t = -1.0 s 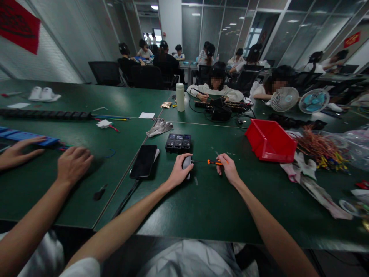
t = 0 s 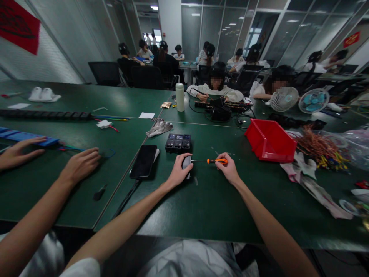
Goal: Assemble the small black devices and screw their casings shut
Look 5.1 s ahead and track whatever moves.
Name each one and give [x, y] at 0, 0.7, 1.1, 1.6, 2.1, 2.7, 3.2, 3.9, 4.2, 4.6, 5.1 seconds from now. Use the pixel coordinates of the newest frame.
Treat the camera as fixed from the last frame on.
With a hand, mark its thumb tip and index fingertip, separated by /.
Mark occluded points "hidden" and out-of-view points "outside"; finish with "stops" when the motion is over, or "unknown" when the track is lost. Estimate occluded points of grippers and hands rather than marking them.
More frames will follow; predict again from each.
small black device: [187, 165] [187, 165] [186, 165] [187, 166] [188, 167] [190, 169] [197, 167] stops
orange and black screwdriver: [214, 161] [214, 162] [215, 161] [214, 160] [209, 163] [202, 170] [209, 163] [211, 160] stops
left hand: [191, 164]/[192, 155] [191, 164]/[192, 155] [191, 163]/[191, 155] [194, 164]/[186, 151] [194, 164]/[190, 154] [197, 168]/[189, 156] [198, 169]/[194, 157] stops
right hand: [216, 162]/[218, 160] [217, 160]/[217, 161] [218, 159]/[218, 160] [217, 159]/[217, 159] [209, 165]/[210, 164] [199, 181]/[199, 172] [205, 175]/[204, 164] [205, 171]/[207, 158] [204, 172]/[206, 160] [206, 170]/[207, 159] [210, 164]/[207, 159]

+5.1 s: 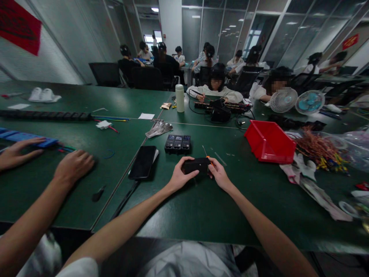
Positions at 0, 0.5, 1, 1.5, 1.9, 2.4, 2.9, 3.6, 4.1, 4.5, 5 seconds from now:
small black device: [196, 167] [196, 168] [196, 167] [198, 167] [198, 170] [187, 160] [185, 155] stops
left hand: [199, 172]/[194, 160] [199, 171]/[195, 160] [197, 170]/[193, 160] [195, 167]/[197, 162] [200, 175]/[201, 164] [191, 163]/[189, 156] [189, 162]/[184, 151] [187, 160]/[183, 150] stops

